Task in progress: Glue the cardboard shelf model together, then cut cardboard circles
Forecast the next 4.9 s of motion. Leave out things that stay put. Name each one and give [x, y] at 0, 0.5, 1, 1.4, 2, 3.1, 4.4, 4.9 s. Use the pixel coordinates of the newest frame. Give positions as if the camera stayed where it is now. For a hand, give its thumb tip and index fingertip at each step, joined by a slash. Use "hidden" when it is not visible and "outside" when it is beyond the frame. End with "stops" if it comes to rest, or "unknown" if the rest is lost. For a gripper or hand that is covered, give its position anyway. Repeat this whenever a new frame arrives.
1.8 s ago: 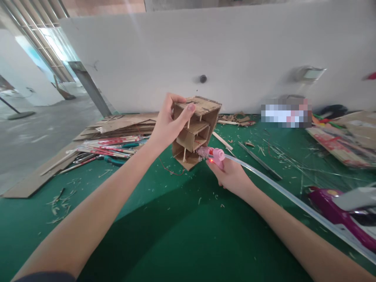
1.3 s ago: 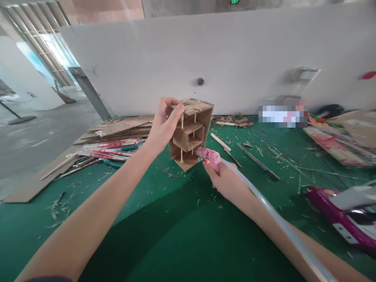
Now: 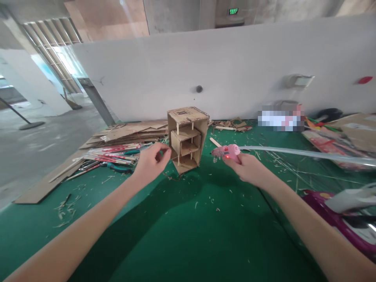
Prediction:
left hand: [169, 151]/[169, 153] [177, 155]/[175, 153] [178, 156]/[178, 158] [166, 155]/[165, 151] [183, 142]/[185, 115] stops
right hand: [224, 158]/[232, 170] [219, 160]/[231, 176] [217, 180]/[235, 193] [202, 170]/[200, 169] unknown

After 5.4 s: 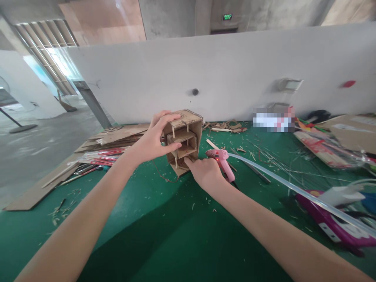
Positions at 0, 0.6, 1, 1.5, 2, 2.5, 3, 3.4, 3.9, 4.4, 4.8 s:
pink hot glue gun: [220, 157] [220, 157] [220, 157] [220, 157] [221, 156] [219, 156] [205, 162] [201, 158] stops
right hand: [198, 169]/[188, 162] [198, 168]/[187, 161] [197, 183]/[190, 174] [215, 182]/[225, 188] [220, 170]/[228, 174] [216, 163]/[215, 170] [202, 169]/[201, 176] [196, 165]/[198, 176] [196, 164]/[199, 176] [196, 165]/[200, 178] [196, 165]/[201, 180]

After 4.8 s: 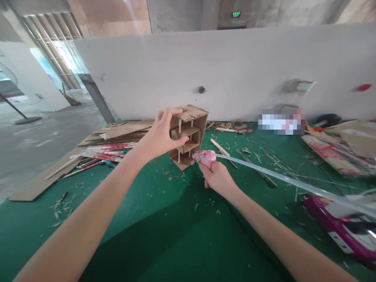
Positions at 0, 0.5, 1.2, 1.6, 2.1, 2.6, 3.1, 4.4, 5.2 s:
left hand: [186, 139]/[182, 114] [185, 139]/[183, 115] [185, 134]/[185, 114] [183, 132]/[187, 115] [183, 132]/[187, 115] [184, 133]/[188, 117] [185, 135]/[186, 116] [185, 134]/[182, 117] [187, 125]/[185, 112]
right hand: [201, 165]/[205, 180] [200, 164]/[203, 177] [199, 165]/[199, 176] stops

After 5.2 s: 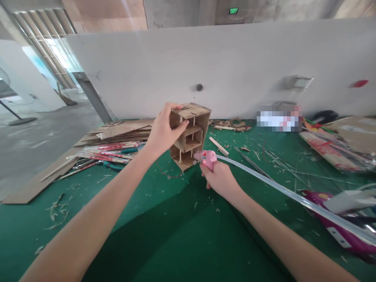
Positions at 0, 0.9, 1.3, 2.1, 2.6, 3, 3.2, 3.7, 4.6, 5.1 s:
cardboard shelf model: [189, 136] [177, 135] [175, 134] [172, 136] [172, 136] [173, 136] [173, 136] [176, 138] [180, 139] [182, 140]
pink hot glue gun: [207, 159] [201, 158] [204, 151] [204, 151] [204, 152] [204, 154] [204, 154] [204, 156] stops
left hand: [184, 123]/[182, 110] [174, 114]/[169, 103] [169, 112]/[164, 103] [170, 113]/[166, 104] [171, 113]/[166, 104] [171, 113]/[165, 104] [172, 113]/[164, 104] [187, 120]/[173, 102] [193, 127]/[180, 104] [196, 130]/[185, 106]
right hand: [202, 166]/[203, 175] [195, 163]/[195, 169] [197, 155]/[198, 160] [197, 156]/[208, 168] [197, 157]/[194, 157] [198, 159]/[202, 167] [199, 160]/[199, 165] [201, 161]/[198, 166] [199, 162]/[188, 158] [200, 165]/[193, 166]

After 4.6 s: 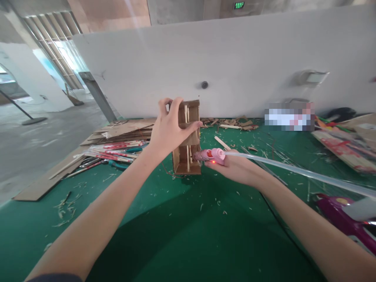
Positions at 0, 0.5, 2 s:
left hand: [200, 126]/[187, 101] [203, 129]/[192, 103] [182, 120]/[174, 102]
right hand: [207, 163]/[195, 158] [207, 165]/[199, 166] [213, 160]/[207, 163]

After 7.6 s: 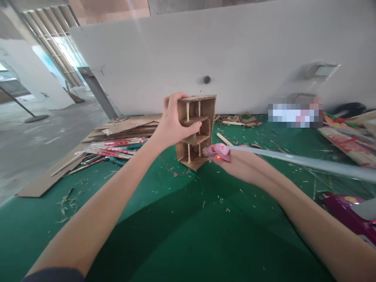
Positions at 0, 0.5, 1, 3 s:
left hand: [194, 126]/[189, 99] [204, 130]/[194, 100] [209, 132]/[200, 103] [197, 125]/[189, 99]

